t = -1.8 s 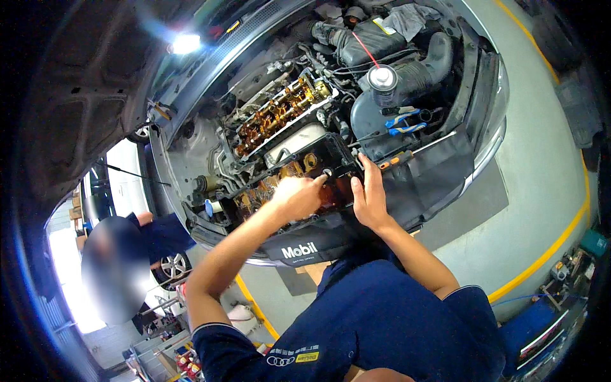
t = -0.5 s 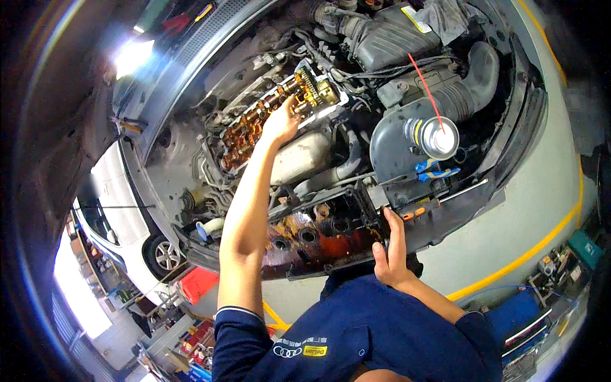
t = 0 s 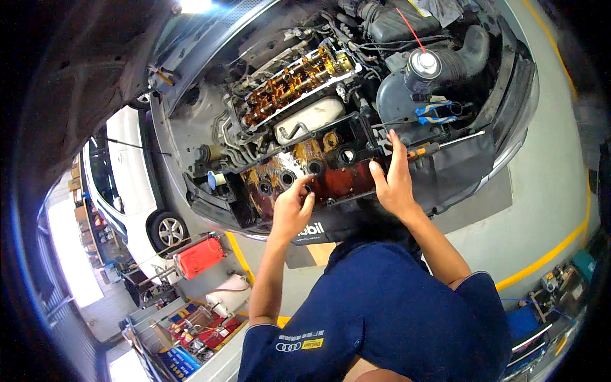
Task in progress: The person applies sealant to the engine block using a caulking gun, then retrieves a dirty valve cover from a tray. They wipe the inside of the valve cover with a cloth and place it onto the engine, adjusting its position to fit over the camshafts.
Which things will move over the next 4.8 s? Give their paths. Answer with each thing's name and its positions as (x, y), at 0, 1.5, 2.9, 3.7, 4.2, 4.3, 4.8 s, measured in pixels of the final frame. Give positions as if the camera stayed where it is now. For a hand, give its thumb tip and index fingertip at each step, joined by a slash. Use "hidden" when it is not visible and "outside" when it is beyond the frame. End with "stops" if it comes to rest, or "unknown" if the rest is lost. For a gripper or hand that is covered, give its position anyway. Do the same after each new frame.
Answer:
left hand: (310, 191)/(309, 175) (313, 192)/(314, 165) (309, 201)/(315, 176) (321, 95)/(322, 81) (323, 91)/(330, 75) (321, 89)/(324, 75) (285, 194)/(284, 182)

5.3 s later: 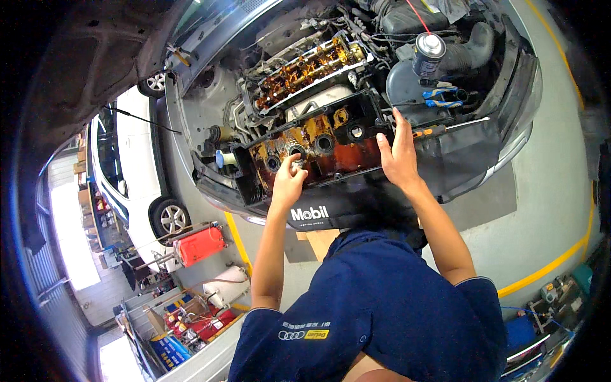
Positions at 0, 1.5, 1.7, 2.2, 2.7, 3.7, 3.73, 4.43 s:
left hand: (302, 169)/(299, 155) (279, 149)/(291, 150) (294, 170)/(295, 162) (279, 174)/(281, 165) (274, 163)/(283, 169) (273, 163)/(278, 170) (273, 157)/(277, 168) (278, 169)/(279, 159)

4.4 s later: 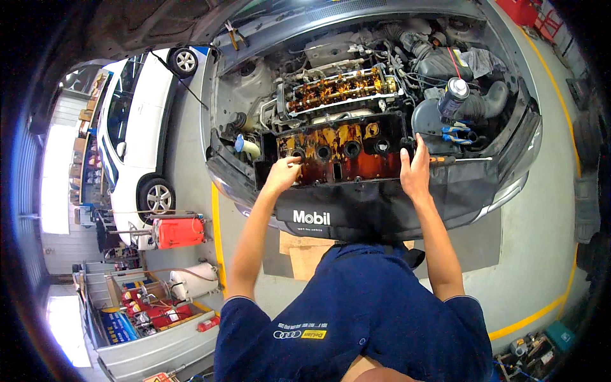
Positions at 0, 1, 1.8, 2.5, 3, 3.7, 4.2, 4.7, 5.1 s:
left hand: (298, 165)/(299, 157) (304, 170)/(305, 161) (302, 164)/(302, 160) (338, 130)/(333, 132) (318, 140)/(313, 140) (298, 326)/(291, 326) (305, 283)/(292, 279) (317, 258)/(321, 254) (323, 247)/(321, 247)
right hand: (404, 151)/(420, 135) (434, 184)/(450, 173) (398, 206)/(408, 192) (422, 212)/(431, 198) (428, 209)/(436, 195) (429, 207)/(433, 192) (421, 212)/(426, 197) (417, 248)/(428, 236) (402, 249)/(406, 241)

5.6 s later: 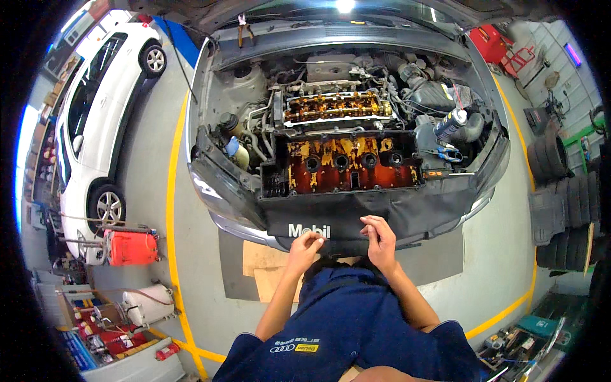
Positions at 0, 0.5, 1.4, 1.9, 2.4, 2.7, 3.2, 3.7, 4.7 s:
left hand: (321, 241)/(322, 240) (335, 239)/(337, 240) (416, 318)/(415, 316) outside outside outside outside outside outside
right hand: (369, 227)/(364, 221) (361, 246)/(362, 234) (418, 356)/(426, 353) outside outside outside outside outside outside

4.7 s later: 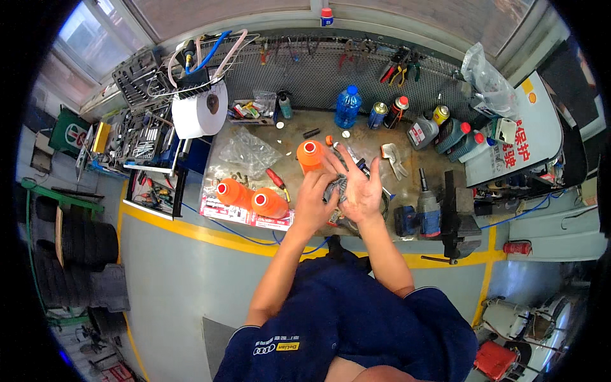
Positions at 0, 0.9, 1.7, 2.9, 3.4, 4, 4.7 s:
gray cloth: (336, 190) (361, 161) (358, 166) hidden hidden hidden hidden
left hand: (336, 188)/(334, 176) (358, 166)/(355, 155) (342, 227)/(337, 212) outside outside outside outside
right hand: (378, 157)/(340, 146) (373, 154)/(336, 147) (362, 157)/(358, 158) outside outside outside outside

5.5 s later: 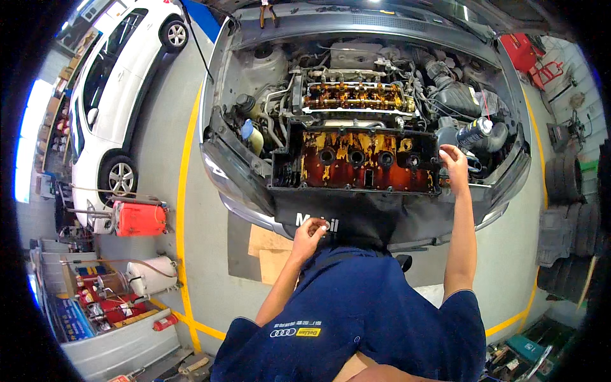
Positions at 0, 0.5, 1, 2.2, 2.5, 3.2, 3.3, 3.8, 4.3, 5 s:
black oil-stained valve cover: (361, 159) (361, 159) (361, 159) (357, 164) (341, 136) (272, 133) (267, 135) (168, 178) (64, 214) (383, 41)
left hand: (324, 227)/(324, 223) (289, 215)/(291, 215) (313, 210)/(320, 206) (362, 202)/(360, 184) (351, 173)/(349, 155) (269, 174)/(280, 146) (269, 176)/(279, 147) (178, 181)/(187, 140) (84, 141)/(104, 100) (317, 153)/(227, 83)
right hand: (441, 154)/(441, 149) (452, 162)/(452, 159) (382, 172)/(381, 169) (373, 132)/(385, 135) (356, 86)/(382, 101) (301, 47)/(334, 86) (287, 49)/(322, 84) (52, 124)/(116, 97) unknown

